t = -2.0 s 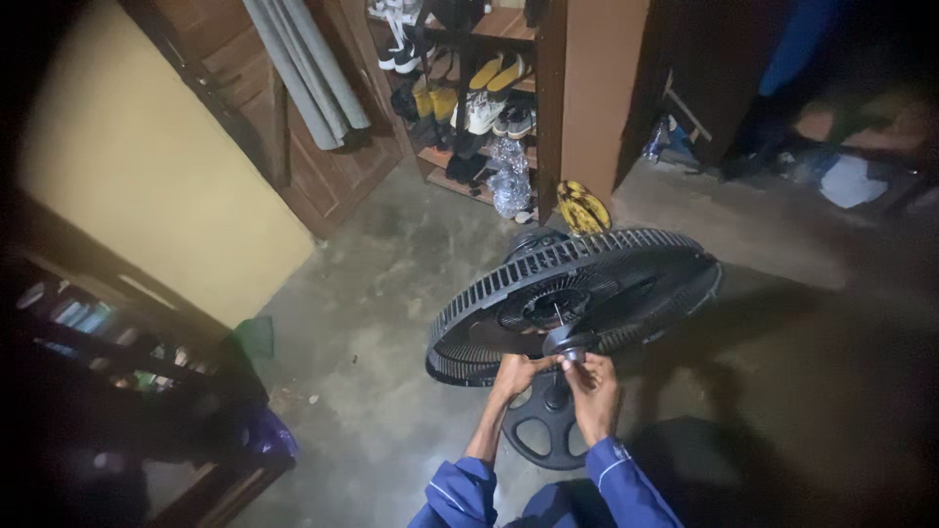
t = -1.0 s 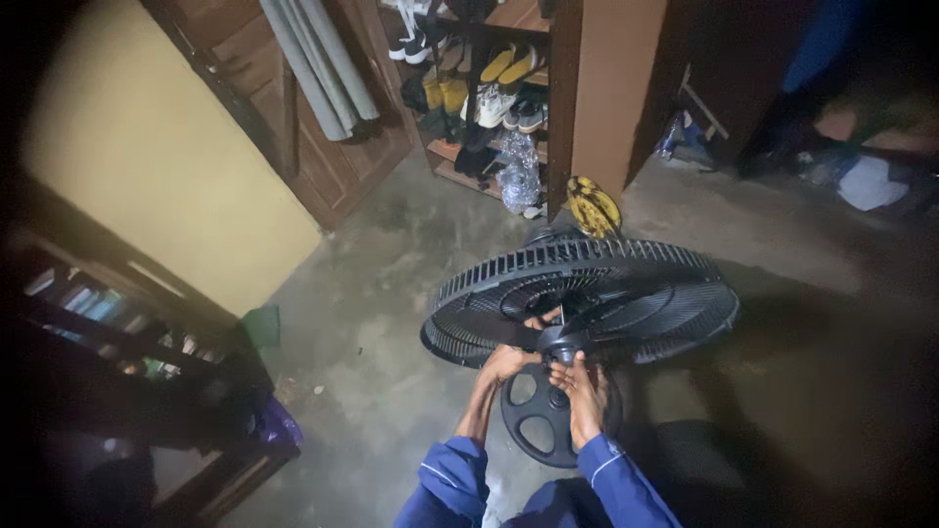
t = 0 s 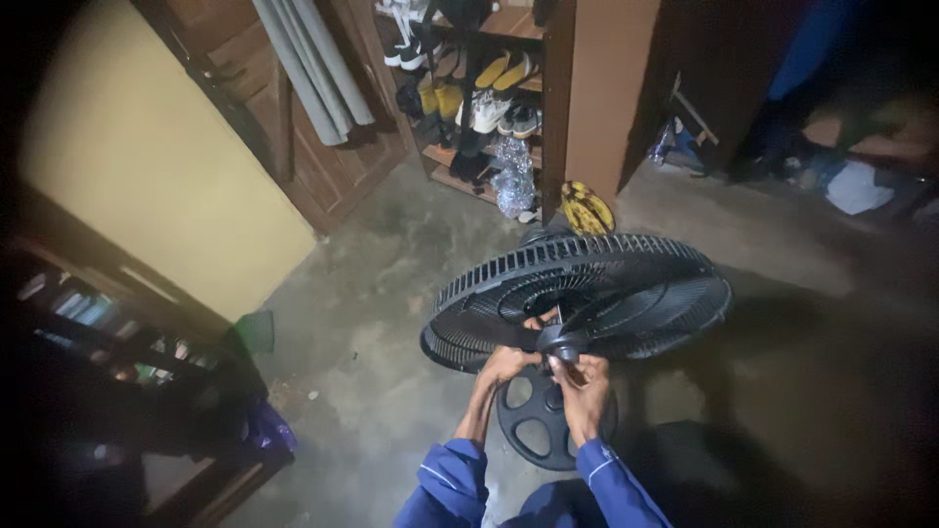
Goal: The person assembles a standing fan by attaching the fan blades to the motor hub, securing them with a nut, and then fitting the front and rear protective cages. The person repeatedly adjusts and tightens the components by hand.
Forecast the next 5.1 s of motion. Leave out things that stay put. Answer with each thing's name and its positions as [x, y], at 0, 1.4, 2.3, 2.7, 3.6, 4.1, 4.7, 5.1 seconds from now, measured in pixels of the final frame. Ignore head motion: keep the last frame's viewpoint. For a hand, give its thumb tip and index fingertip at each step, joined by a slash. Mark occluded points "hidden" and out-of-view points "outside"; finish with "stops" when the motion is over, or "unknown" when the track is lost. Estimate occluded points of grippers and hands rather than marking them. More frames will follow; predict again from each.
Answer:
right hand: [560, 361]/[575, 358] [588, 353]/[561, 363] [592, 350]/[569, 356] [565, 359]/[578, 360] [566, 360]/[571, 363] [585, 345]/[576, 361] [581, 350]/[557, 361] [575, 347]/[575, 354]

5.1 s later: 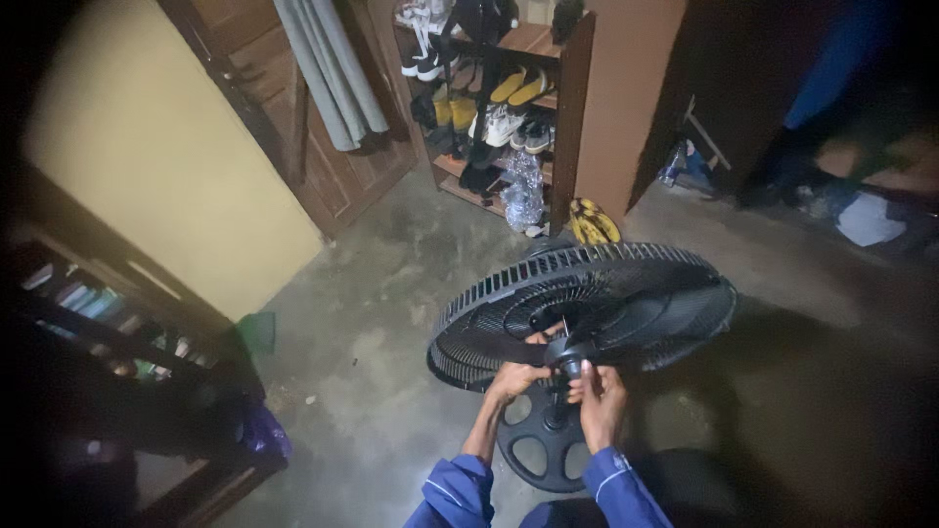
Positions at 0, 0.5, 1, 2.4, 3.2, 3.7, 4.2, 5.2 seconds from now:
right hand: [582, 364]/[581, 372] [591, 367]/[562, 376] [570, 373]/[580, 374] [584, 376]/[571, 378] [580, 376]/[571, 381] [572, 375]/[580, 378] [587, 373]/[592, 375] [569, 373]/[594, 370]

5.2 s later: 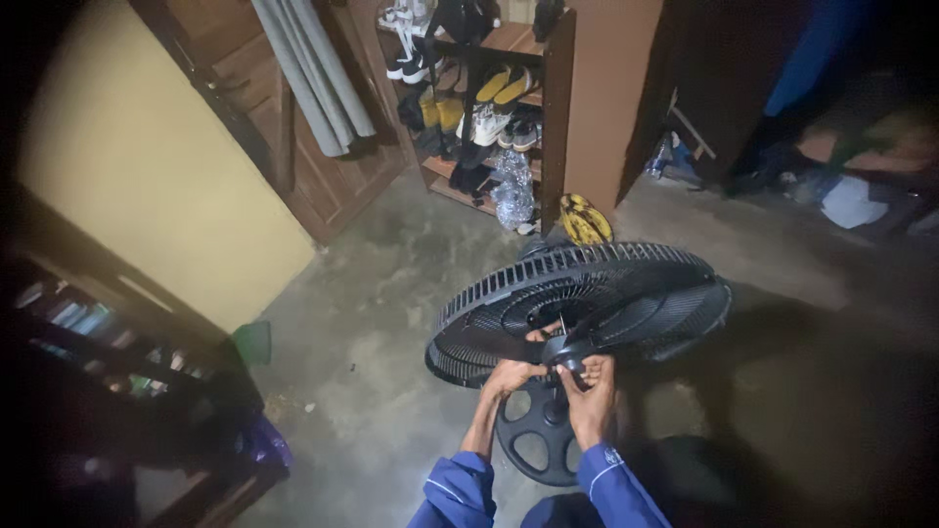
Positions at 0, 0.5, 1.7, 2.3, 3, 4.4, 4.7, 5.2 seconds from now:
right hand: [561, 368]/[585, 364] [567, 366]/[561, 376] [587, 372]/[555, 385] [563, 375]/[580, 379] [566, 375]/[580, 381] [570, 371]/[566, 383] [563, 374]/[576, 377] [568, 373]/[579, 381]

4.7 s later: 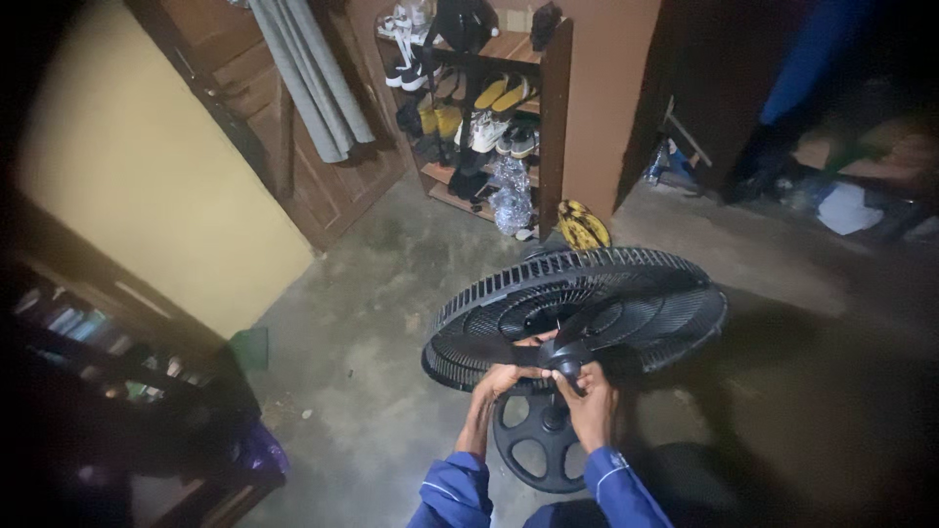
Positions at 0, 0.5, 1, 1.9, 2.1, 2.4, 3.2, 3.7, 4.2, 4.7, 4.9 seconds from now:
left hand: [549, 378]/[549, 357] [552, 380]/[547, 364] [553, 381]/[560, 341] [538, 379]/[544, 353] [536, 375]/[535, 348] [539, 375]/[532, 343] [547, 359]/[528, 349] [535, 368]/[520, 358] [535, 365]/[518, 358] [532, 366]/[520, 353] [531, 366]/[514, 360]
right hand: [560, 376]/[573, 379] [565, 374]/[576, 382] [583, 368]/[561, 377] [566, 369]/[553, 382] [551, 370]/[563, 384] [568, 367]/[553, 375] [565, 364]/[556, 373] [555, 372]/[560, 378] [552, 369]/[561, 378] [571, 369]/[544, 376] [562, 366]/[551, 377]

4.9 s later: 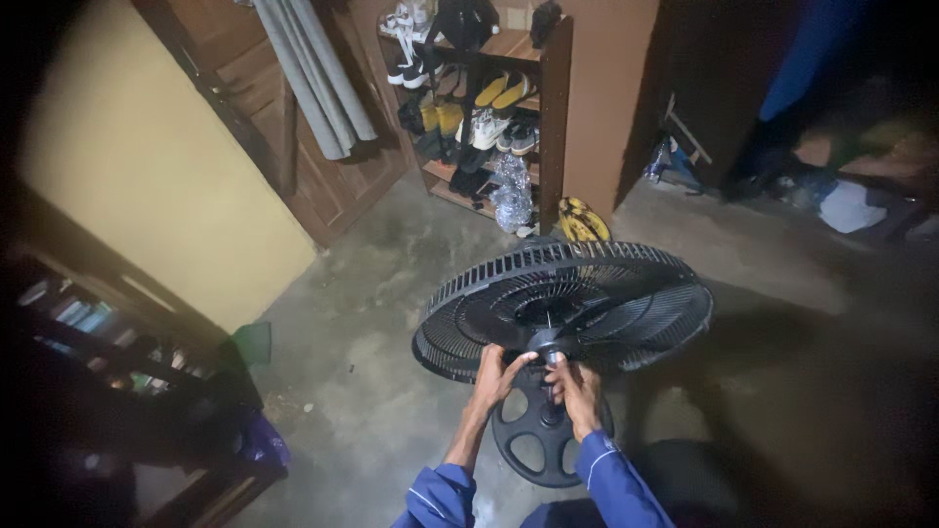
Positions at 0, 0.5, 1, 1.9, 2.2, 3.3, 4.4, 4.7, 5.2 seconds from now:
black standing fan with rear cage: [560, 305] [560, 305] [560, 305] [560, 305] [560, 305] [560, 305] [568, 326] [559, 322] [567, 317]
left hand: [530, 359]/[514, 353] [532, 359]/[521, 349] [532, 360]/[516, 353] [533, 363]/[520, 355] [536, 367]/[526, 351] [533, 366]/[531, 344] [424, 370]/[416, 348] [415, 350]/[413, 334] [420, 351]/[417, 337]
right hand: [561, 359]/[550, 370] [566, 360]/[542, 368] [557, 361]/[550, 370] [564, 362]/[544, 371] [571, 368]/[546, 376] [567, 366]/[544, 372] [708, 316]/[718, 302] [705, 324]/[714, 314] [569, 387]/[545, 385]

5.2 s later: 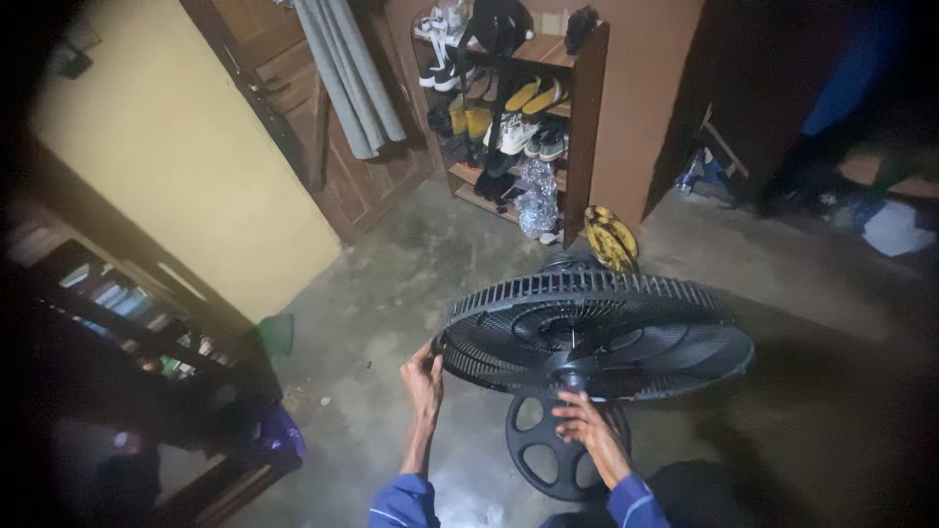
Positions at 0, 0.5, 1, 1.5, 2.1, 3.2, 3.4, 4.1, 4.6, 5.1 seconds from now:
left hand: [438, 356]/[436, 342] [436, 354]/[435, 341] [510, 376]/[468, 354] [509, 348]/[500, 341] [546, 372]/[534, 358] [549, 375]/[533, 381] [552, 375]/[543, 372] [551, 377]/[544, 361] stops
right hand: [589, 401]/[564, 398] [565, 376]/[566, 385] [557, 376]/[559, 386] [563, 373]/[561, 385] [572, 378]/[558, 388] [578, 382]/[563, 390] [568, 383]/[566, 393] [580, 382]/[564, 388] stops

